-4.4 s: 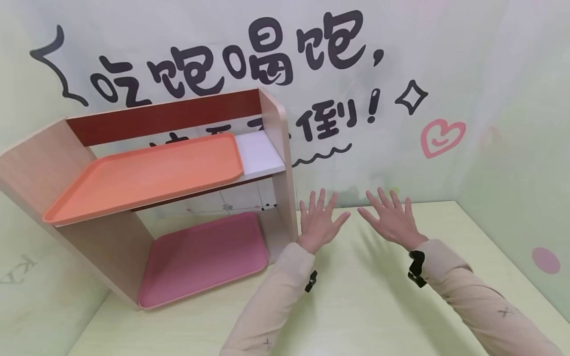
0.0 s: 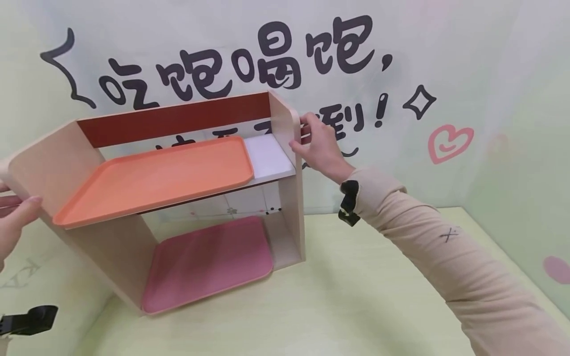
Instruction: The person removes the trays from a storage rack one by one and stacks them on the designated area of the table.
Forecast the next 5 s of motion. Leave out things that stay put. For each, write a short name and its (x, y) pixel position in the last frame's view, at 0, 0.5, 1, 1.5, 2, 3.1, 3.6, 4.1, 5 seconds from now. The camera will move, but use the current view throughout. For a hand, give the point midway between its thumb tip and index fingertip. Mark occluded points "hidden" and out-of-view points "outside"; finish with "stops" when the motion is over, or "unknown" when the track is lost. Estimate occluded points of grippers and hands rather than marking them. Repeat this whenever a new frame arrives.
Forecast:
wooden two-tier storage rack: (183, 200) (194, 198) (229, 195) (278, 183) (307, 180) (314, 178) stops
left hand: (27, 189) (34, 188) (87, 181) (150, 164) (182, 151) (191, 150) stops
right hand: (285, 135) (295, 135) (332, 132) (381, 130) (410, 129) (416, 128) (412, 127) (413, 127) (417, 136)

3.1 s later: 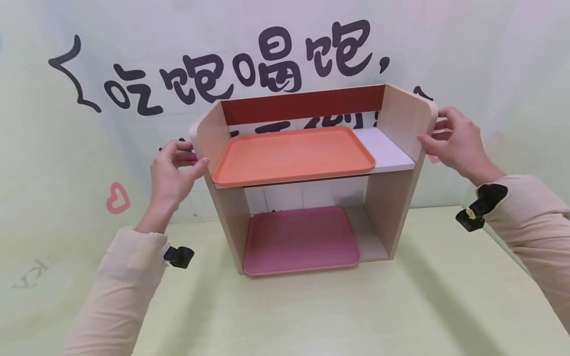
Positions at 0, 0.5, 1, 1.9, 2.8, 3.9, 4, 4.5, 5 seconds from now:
right hand: (414, 129) (410, 128) (412, 128) (416, 137) (359, 149) (356, 155) (357, 156) (363, 162) (369, 168)

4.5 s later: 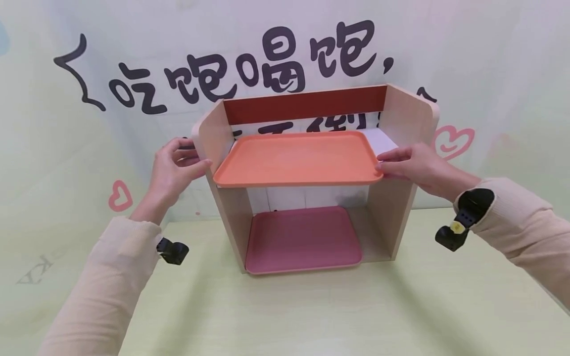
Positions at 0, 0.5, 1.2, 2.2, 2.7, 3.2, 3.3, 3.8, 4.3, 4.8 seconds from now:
orange tray: (299, 158) (301, 161) (304, 166) (305, 165) (305, 166) (306, 166) (306, 167) (307, 171) (309, 173) (310, 176)
right hand: (366, 163) (373, 169) (374, 177) (370, 151) (366, 153) (369, 156) (369, 156) (375, 160) (380, 167) (381, 170)

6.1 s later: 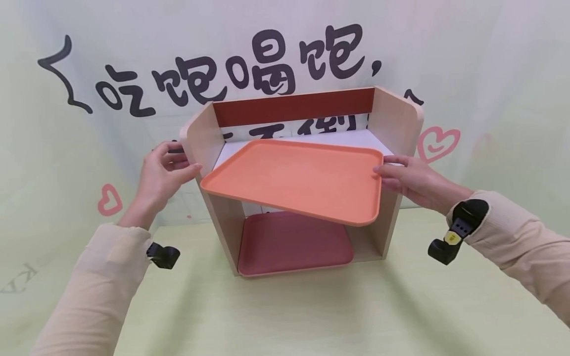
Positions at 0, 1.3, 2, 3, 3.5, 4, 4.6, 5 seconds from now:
orange tray: (303, 179) (307, 180) (326, 184) (345, 263) (341, 293) (334, 314) (328, 320) (324, 321)
right hand: (368, 162) (374, 164) (405, 168) (418, 221) (400, 256) (382, 274) (375, 282) (371, 287)

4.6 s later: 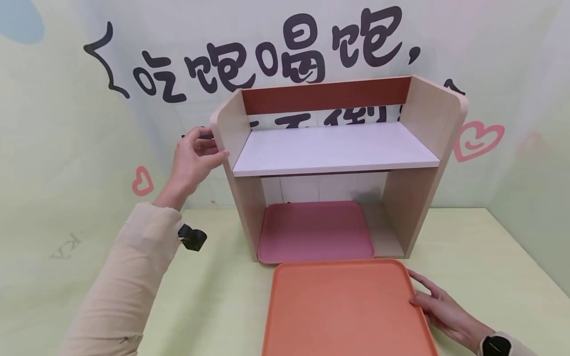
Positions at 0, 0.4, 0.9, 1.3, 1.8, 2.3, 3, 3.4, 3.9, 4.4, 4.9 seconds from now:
orange tray: (346, 314) (342, 315) (341, 314) (341, 313) (336, 311) (328, 311) stops
right hand: (398, 281) (393, 285) (392, 285) (391, 285) (384, 283) (378, 283) (377, 263) (365, 245) (362, 244) (361, 246) (363, 252)

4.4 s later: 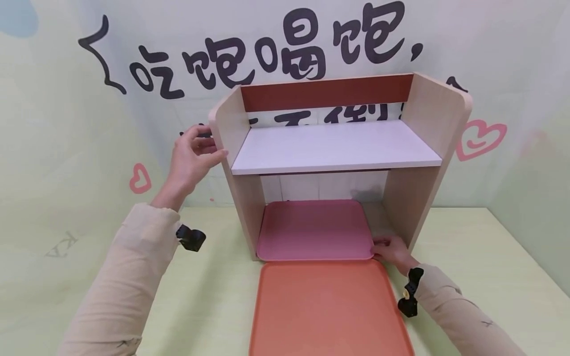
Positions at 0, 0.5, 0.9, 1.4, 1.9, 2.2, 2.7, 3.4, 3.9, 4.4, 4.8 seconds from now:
pink tray: (315, 229) (317, 234) (320, 239) (323, 245) (324, 249) (324, 248) (323, 248) (324, 249) (325, 252) (327, 256) (328, 258)
right hand: (361, 246) (363, 252) (366, 260) (369, 275) (370, 279) (375, 262) (370, 246) (371, 249) (373, 253) (375, 260) (376, 262)

